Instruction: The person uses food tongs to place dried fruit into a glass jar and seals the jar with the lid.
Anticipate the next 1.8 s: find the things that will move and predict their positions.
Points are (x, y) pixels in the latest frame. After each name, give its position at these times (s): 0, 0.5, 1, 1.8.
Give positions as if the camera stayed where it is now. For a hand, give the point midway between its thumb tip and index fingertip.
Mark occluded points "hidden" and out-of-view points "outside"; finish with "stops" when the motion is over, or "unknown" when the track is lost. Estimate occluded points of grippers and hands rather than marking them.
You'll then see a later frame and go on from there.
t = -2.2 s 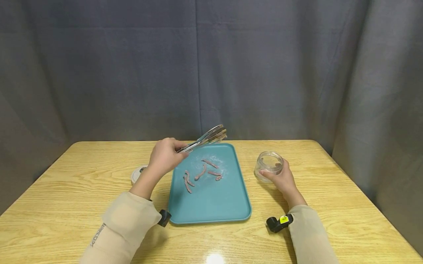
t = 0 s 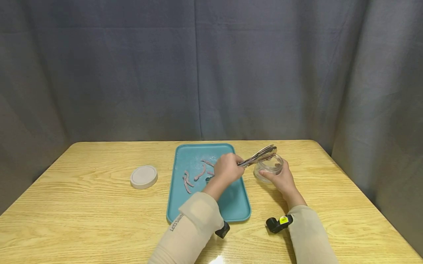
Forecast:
metal food tongs: (245, 164) (244, 164) (243, 164) (219, 153)
left hand: (243, 163) (242, 165) (241, 164) (221, 153)

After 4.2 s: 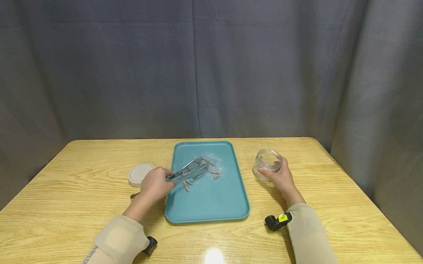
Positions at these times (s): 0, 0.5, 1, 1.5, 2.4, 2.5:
metal food tongs: (173, 177) (172, 179) (171, 179) (171, 171) (196, 145) (201, 144)
pink dried fruit strip: (199, 172) (200, 170) (200, 168) (199, 156) (227, 126) (231, 124)
left hand: (176, 176) (176, 178) (175, 178) (176, 170) (200, 147) (204, 144)

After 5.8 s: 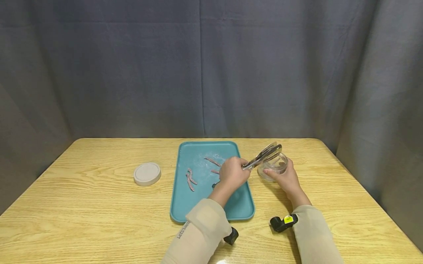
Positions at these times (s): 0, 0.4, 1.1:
metal food tongs: (249, 166) (247, 163) (221, 151)
left hand: (249, 165) (247, 162) (224, 151)

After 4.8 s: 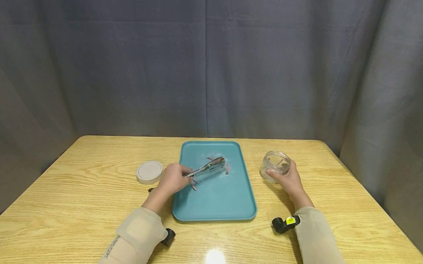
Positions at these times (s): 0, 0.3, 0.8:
metal food tongs: (190, 174) (189, 161) (203, 146)
curled pink dried fruit strip: (225, 167) (225, 149) (241, 132)
left hand: (194, 174) (194, 161) (207, 147)

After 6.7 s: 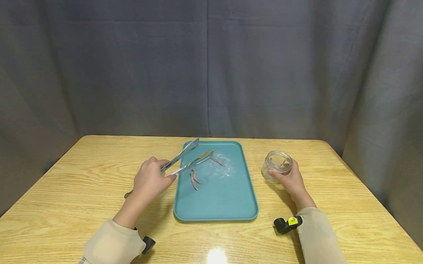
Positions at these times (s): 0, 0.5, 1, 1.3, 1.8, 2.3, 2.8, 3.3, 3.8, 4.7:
metal food tongs: (171, 169) (164, 184) (161, 193) (162, 195) (160, 194) (160, 193) (159, 193) (155, 190) (152, 174) (197, 141)
long pink dried fruit strip: (193, 183) (193, 183) (193, 183) (193, 183) (192, 179) (191, 177) (190, 176) (192, 170) (191, 150) (240, 116)
left hand: (175, 167) (168, 181) (168, 190) (168, 192) (167, 192) (163, 195) (162, 194) (161, 189) (163, 172) (202, 141)

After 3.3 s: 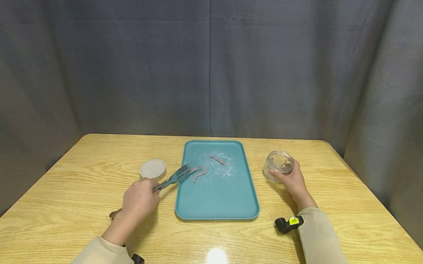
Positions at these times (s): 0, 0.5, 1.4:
metal food tongs: (157, 188) (154, 173) (198, 140)
long pink dried fruit strip: (194, 169) (193, 149) (241, 116)
left hand: (162, 188) (165, 171) (203, 140)

